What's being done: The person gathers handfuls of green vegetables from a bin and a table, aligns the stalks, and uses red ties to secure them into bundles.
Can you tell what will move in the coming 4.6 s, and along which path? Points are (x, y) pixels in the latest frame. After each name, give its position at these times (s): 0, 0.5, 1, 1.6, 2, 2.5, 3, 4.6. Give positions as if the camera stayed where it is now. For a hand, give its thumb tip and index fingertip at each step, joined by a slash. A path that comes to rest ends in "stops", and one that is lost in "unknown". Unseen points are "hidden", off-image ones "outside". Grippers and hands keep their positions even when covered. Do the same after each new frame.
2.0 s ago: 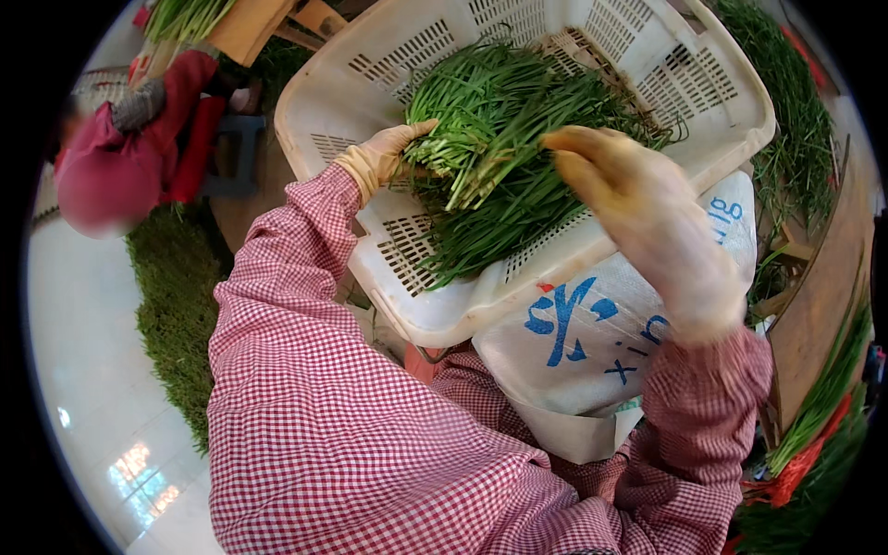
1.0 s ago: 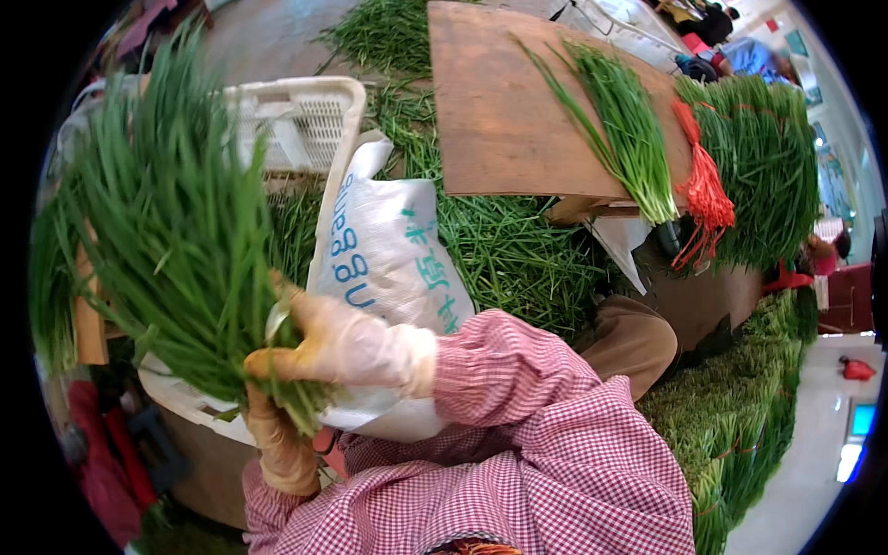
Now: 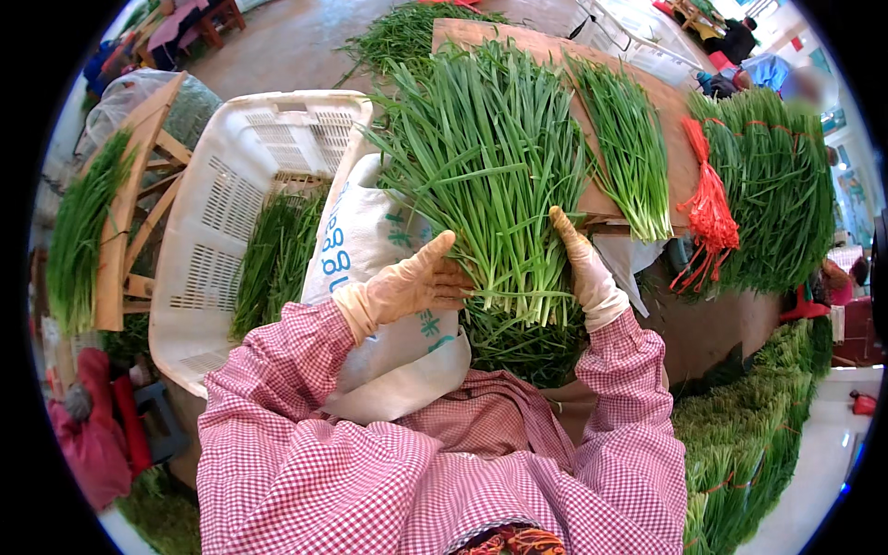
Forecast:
large bunch of green chives: (493, 173) (502, 182) (483, 249) (530, 208) (611, 63) (615, 74) (606, 76) (362, 2)
left hand: (447, 238)/(474, 275) (472, 216)/(491, 225) (431, 254)/(437, 247) (512, 169)/(557, 134) (652, 6)/(653, 3) outside (735, 4)/outside unknown
right hand: (558, 212)/(531, 224) (529, 227)/(507, 242) (548, 265)/(514, 258) (565, 169)/(552, 116) (656, 56)/(655, 21) outside (663, 1)/outside (502, 346)/(512, 333)

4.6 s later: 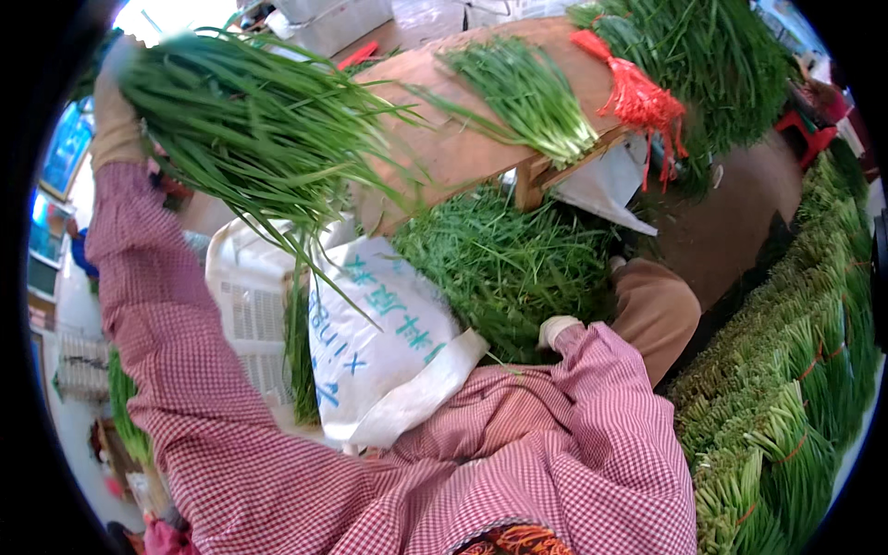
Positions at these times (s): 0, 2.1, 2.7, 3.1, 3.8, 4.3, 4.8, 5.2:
large bunch of green chives: (243, 122) (290, 190) (358, 117) (364, 84) (321, 77) (276, 101) (291, 109) (318, 97)
left hand: (126, 49)/(141, 41) (170, 23)/(212, 20) outside unknown
right hand: (520, 326)/(528, 311) (433, 203)/(397, 226) (493, 238)/(489, 256) (468, 223)/(462, 201) (452, 203)/(423, 245) (500, 250)/(510, 226) (465, 211)/(427, 171) (462, 185)/(435, 168)

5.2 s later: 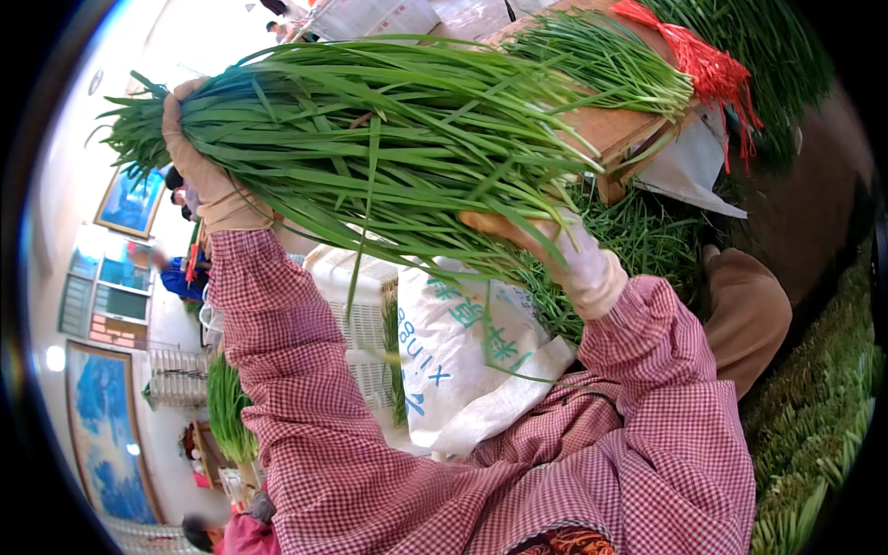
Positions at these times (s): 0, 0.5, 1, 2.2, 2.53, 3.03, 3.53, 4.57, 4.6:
large bunch of green chives: (364, 139) (379, 146) (364, 177) (337, 171) (345, 176) (360, 183) (316, 176) (355, 158) (344, 160)
left hand: (171, 104)/(187, 90) (197, 91)/(214, 76) (202, 113)/(217, 93) (148, 142)/(150, 145) (154, 143)/(157, 149) (190, 126)/(203, 108) (179, 126)/(195, 108) (194, 60)/(212, 58) (190, 65)/(207, 64)
right hand: (514, 213)/(486, 196) (514, 210)/(488, 190) (553, 264)/(530, 258) (507, 180)/(477, 170) (525, 207)/(489, 191) (526, 220)/(509, 233) (603, 259)/(618, 233) (606, 308)/(607, 295) (612, 313)/(615, 294)

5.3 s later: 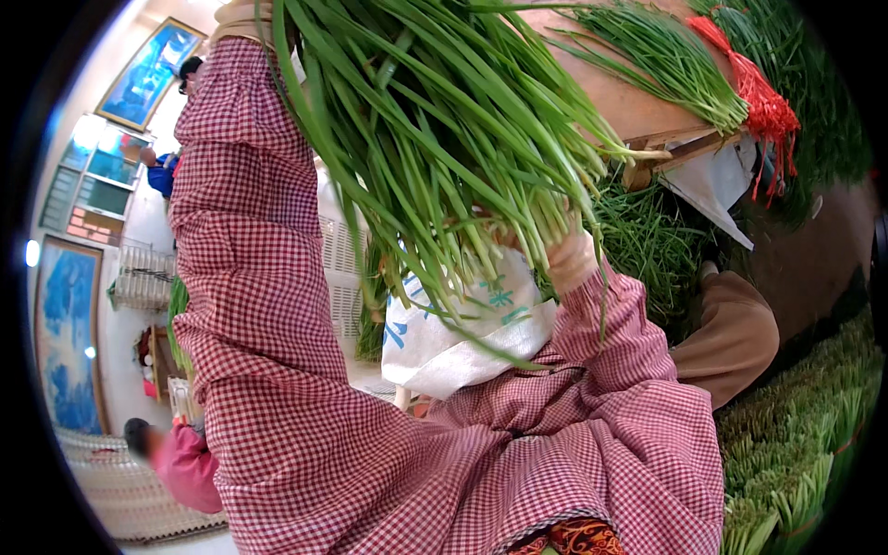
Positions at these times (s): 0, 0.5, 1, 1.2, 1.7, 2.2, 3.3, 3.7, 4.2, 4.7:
large bunch of green chives: (423, 111) (422, 74) (367, 43) (411, 47) (416, 55) (418, 60) (405, 54) (457, 39) (431, 54) (370, 47)
right hand: (599, 154)/(492, 152) (498, 249)/(498, 274) (603, 232)/(604, 209) (534, 176)/(507, 153) (651, 139)/(548, 114) (605, 254)/(595, 272) (553, 150)/(540, 128) (572, 149)/(568, 119) (637, 216)/(625, 244) (550, 160)/(533, 150)

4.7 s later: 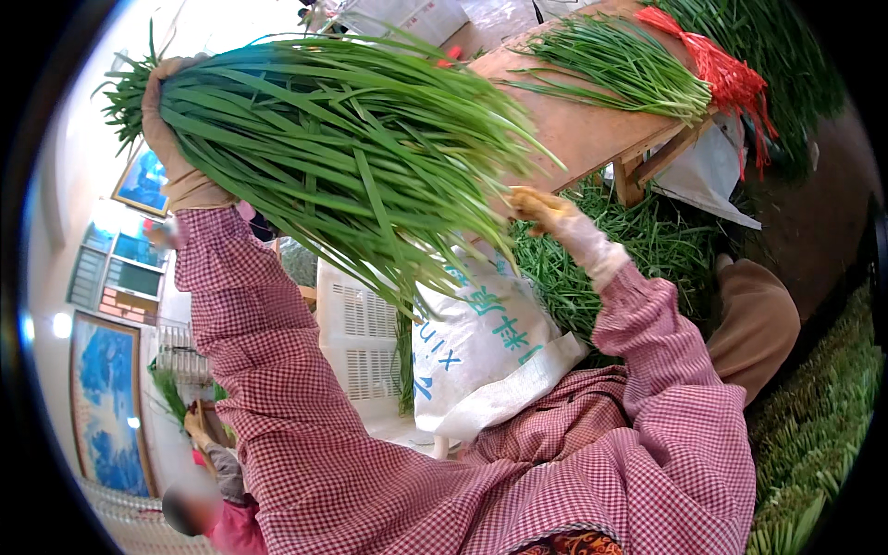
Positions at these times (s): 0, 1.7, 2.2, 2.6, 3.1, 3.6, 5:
large bunch of green chives: (340, 146) (347, 182) (355, 176) (394, 157) (383, 162) (337, 151) (383, 156)
left hand: (157, 83)/(174, 74) (167, 117)/(166, 127) (174, 103)/(173, 102) (229, 60)/(232, 71) (245, 42)/(244, 59) (188, 85)/(198, 81) (211, 64)/(217, 61)
right hand: (524, 206)/(511, 199) (619, 297)/(622, 277) (507, 173)/(491, 179) (521, 224)/(510, 224) (545, 219)/(530, 212) (604, 302)/(611, 283) (583, 203)/(558, 218)

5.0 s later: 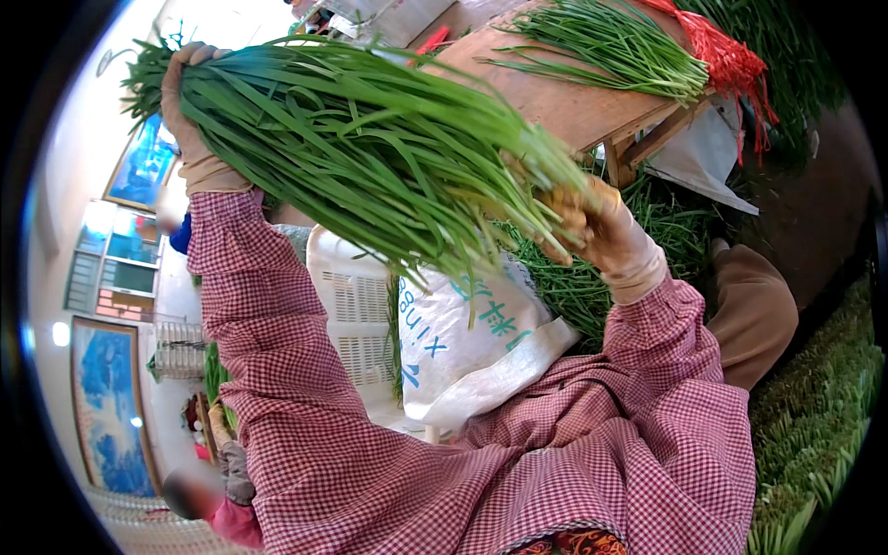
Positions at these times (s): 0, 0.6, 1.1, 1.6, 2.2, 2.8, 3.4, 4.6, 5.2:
large bunch of green chives: (361, 142) (346, 131) (342, 153) (438, 104) (525, 114) (429, 154) (387, 184) (425, 273) (420, 282)
left hand: (181, 63)/(186, 61) (182, 61)/(200, 44) (167, 79)/(187, 63) outside outside (308, 62)/(325, 49) (252, 156)/(261, 148) (326, 277)/(332, 275) (323, 300)/(331, 296)
right hand: (571, 187)/(543, 203) (473, 175)/(463, 155) (613, 311)/(615, 297) (354, 60)/outside outside (546, 193)/(544, 208) (552, 225)/(546, 209) (523, 288)/(511, 281) (496, 242)/(491, 241)

